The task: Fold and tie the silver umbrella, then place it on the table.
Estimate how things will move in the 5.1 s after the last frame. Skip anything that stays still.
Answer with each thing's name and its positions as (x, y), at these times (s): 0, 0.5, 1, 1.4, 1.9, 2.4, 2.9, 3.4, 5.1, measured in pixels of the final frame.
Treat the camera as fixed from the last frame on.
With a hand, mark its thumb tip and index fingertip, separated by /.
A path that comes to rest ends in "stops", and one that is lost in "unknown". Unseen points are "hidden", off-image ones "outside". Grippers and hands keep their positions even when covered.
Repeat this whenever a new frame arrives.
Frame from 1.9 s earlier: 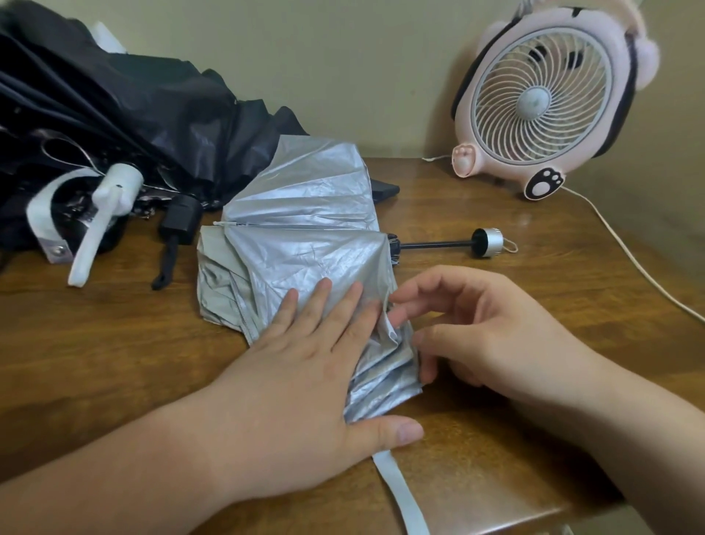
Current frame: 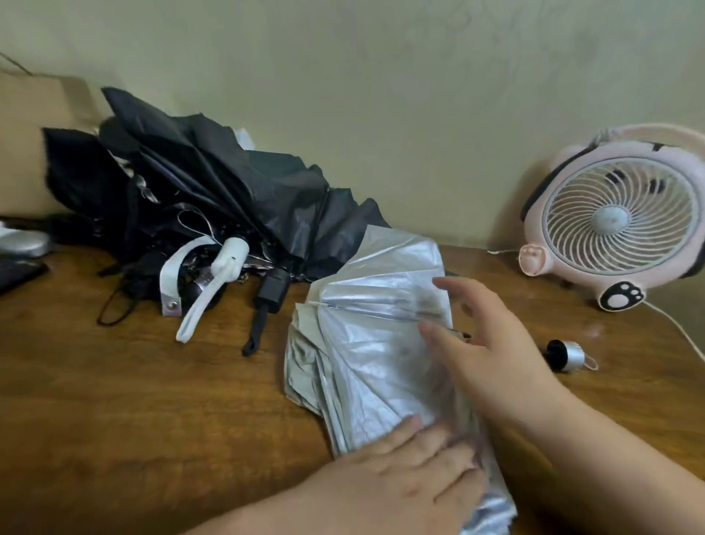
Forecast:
silver folding umbrella: hidden hidden hidden (386, 342) (404, 362) (413, 373) (409, 377) (405, 378) (380, 369)

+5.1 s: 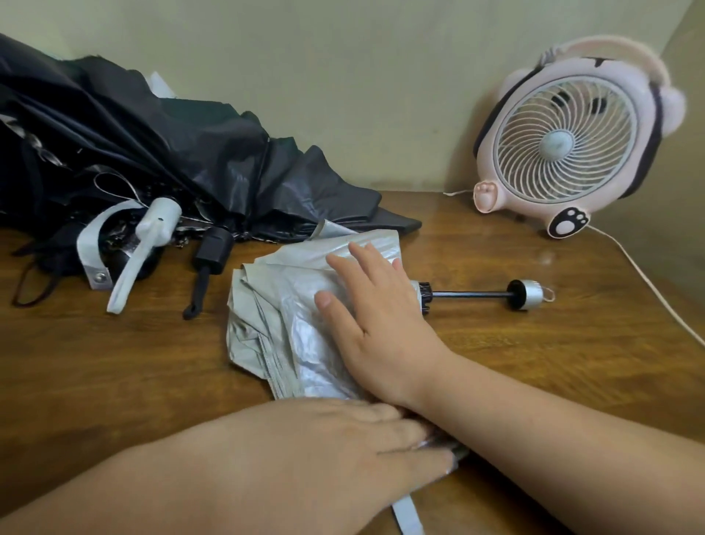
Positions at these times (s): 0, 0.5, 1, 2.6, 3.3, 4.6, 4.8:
silver folding umbrella: (325, 314) (349, 320) (338, 305) (345, 311) (357, 324) (366, 337) (366, 338)
right hand: (323, 291)/(328, 251) (364, 319)/(353, 253) (377, 217)/(381, 218) (404, 342)/(397, 300) (403, 326)/(403, 283) (429, 305)/(427, 290) (431, 322)/(429, 290)

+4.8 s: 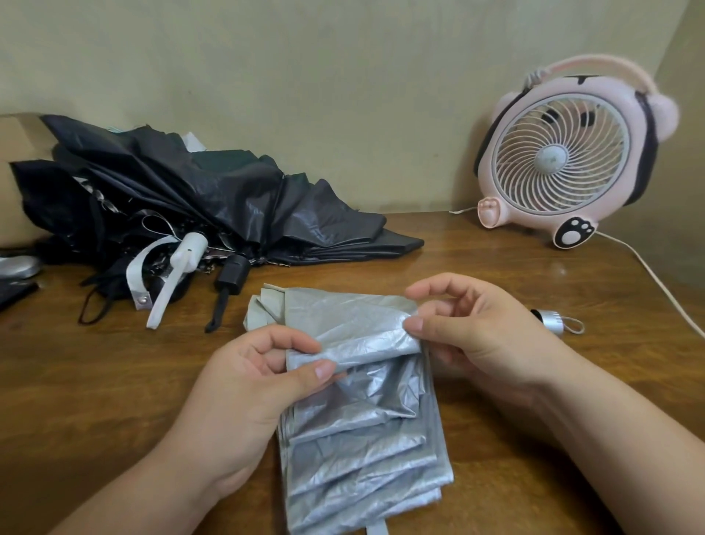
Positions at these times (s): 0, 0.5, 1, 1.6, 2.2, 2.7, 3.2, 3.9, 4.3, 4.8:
silver folding umbrella: (345, 342) (348, 345) (356, 351) (354, 353) (356, 361) (361, 368) (362, 366) (353, 357) (352, 359) (349, 363)
left hand: (330, 376)/(319, 350) (326, 359)/(315, 356) (372, 298)/(363, 289) (396, 343)/(404, 309) (405, 405)/(409, 292) (395, 479)/(416, 305) (414, 422)/(407, 287) (321, 381)/(300, 362) (323, 362)/(296, 316) (329, 388)/(335, 383)
right hand: (405, 328)/(404, 299) (404, 331)/(403, 314) (402, 367)/(397, 342) (422, 344)/(411, 321) (416, 440)/(409, 395) (413, 419)/(421, 375) (409, 355)/(431, 329) (413, 367)/(403, 348) (417, 361)/(406, 347) (407, 311)/(403, 313)

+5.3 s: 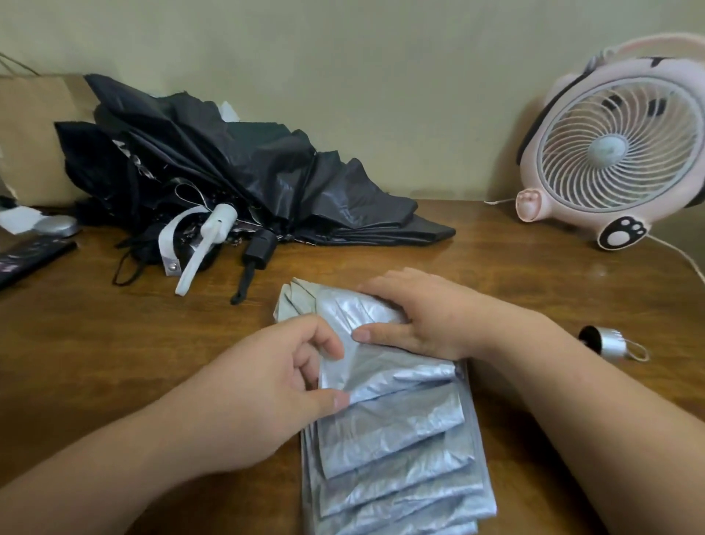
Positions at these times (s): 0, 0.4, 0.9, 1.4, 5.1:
silver folding umbrella: (369, 353) (370, 353) (376, 350) (382, 343) (310, 253)
left hand: (359, 395)/(345, 362) (396, 322)/(399, 285) (396, 347)/(377, 318) (412, 352)/(389, 331) (335, 260)/(346, 226)
right hand: (352, 331)/(349, 292) (362, 348)/(372, 301) (483, 342)/(450, 316) (477, 301)/(473, 300) (254, 138)/(245, 177)

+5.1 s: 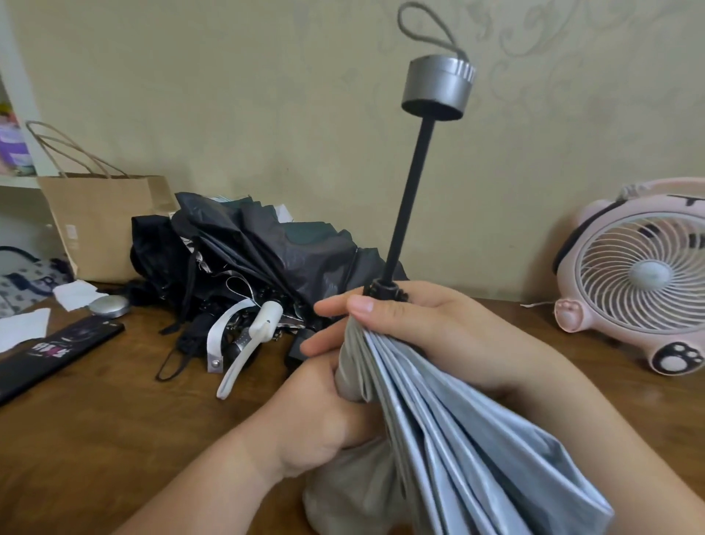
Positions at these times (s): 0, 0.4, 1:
silver folding umbrella: (380, 403) (374, 390) (343, 369)
right hand: (345, 300)/(322, 320) (336, 283)/(363, 320) (377, 289)/(416, 351)

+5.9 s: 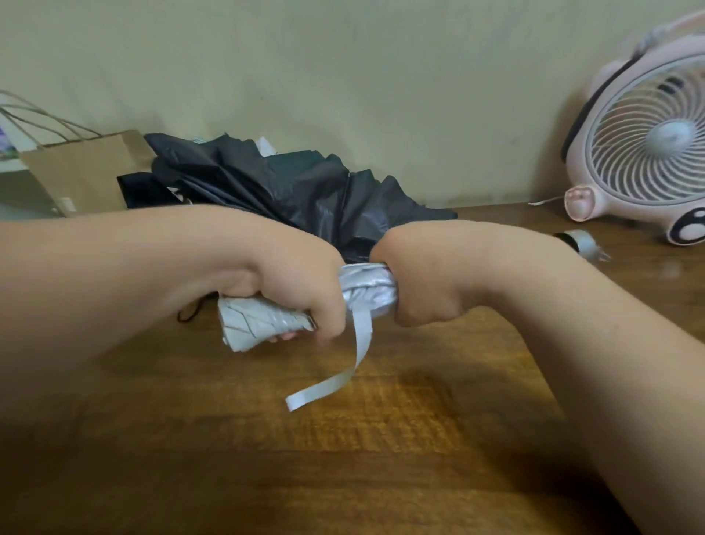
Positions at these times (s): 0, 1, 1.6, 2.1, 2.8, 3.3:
silver folding umbrella: hidden (356, 291) (354, 285) (335, 295) (342, 289) (349, 291)

